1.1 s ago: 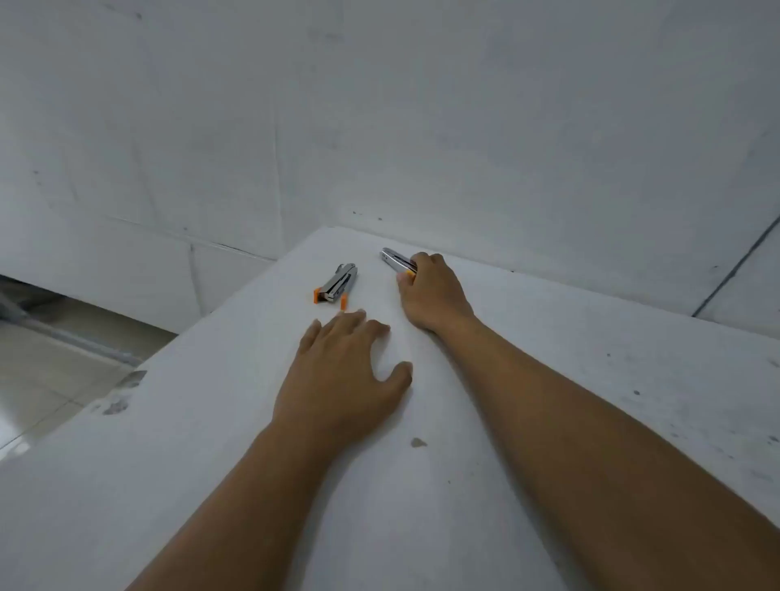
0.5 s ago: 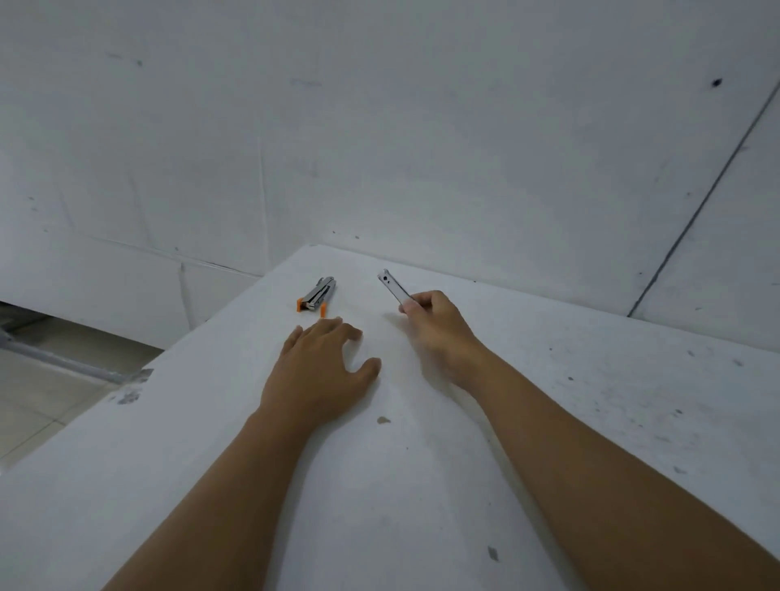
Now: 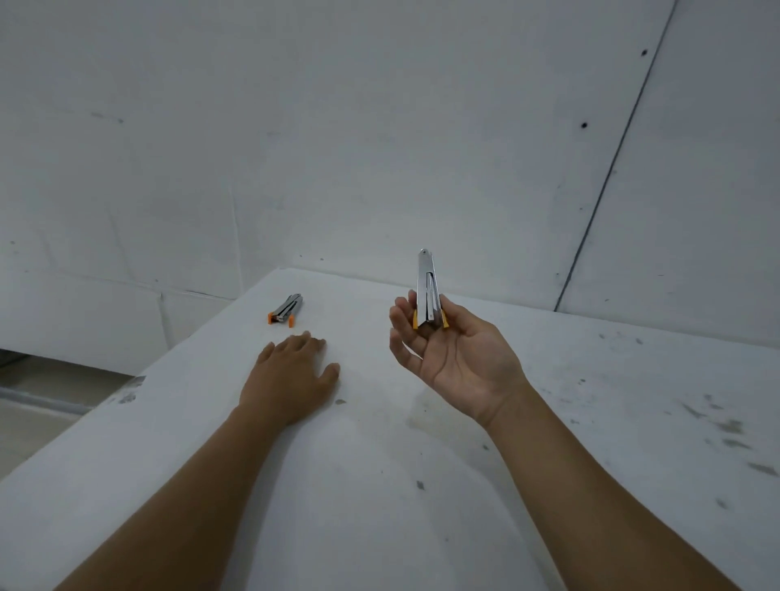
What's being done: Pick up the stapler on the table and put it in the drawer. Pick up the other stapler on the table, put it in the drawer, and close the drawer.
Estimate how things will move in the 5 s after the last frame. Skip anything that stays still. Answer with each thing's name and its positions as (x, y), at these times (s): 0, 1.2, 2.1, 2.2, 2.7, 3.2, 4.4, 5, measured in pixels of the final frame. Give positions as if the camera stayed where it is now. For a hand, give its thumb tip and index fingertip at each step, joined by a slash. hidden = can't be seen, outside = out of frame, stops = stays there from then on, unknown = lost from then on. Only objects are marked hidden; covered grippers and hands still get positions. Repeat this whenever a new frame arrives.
silver stapler with yellow-orange tips: (428, 290) outside outside outside outside outside hidden hidden
left hand: (334, 363)/(323, 339) (555, 496)/(515, 441) outside outside outside outside (362, 418)/(340, 381) (300, 331)/(295, 307)
right hand: (433, 300)/(408, 302) outside outside outside outside outside (408, 455)/(406, 405) (353, 401)/(359, 369)

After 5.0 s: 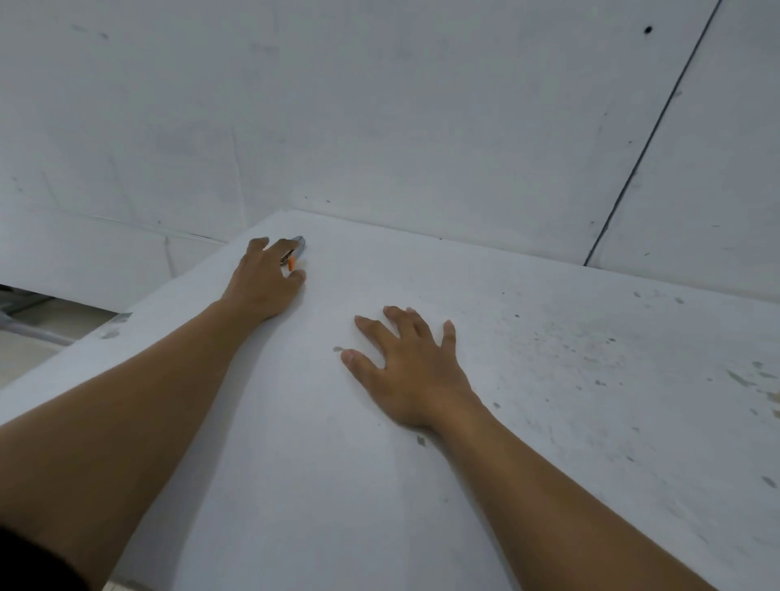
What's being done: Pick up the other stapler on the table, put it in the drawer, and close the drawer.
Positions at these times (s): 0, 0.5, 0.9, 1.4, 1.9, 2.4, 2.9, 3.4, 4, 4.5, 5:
silver stapler with orange tips: (292, 252) (306, 247) (352, 245) (451, 304) outside outside outside outside outside outside hidden
left hand: (299, 274)/(295, 248) (301, 239)/(303, 240) (311, 242)/(341, 242) (392, 300)/(417, 278) (765, 535)/(738, 402) outside outside outside outside outside outside
right hand: (351, 348)/(360, 316) (348, 345)/(359, 315) (356, 350)/(366, 317) (449, 439)/(446, 383) (657, 546)/(630, 469) outside outside outside outside outside outside

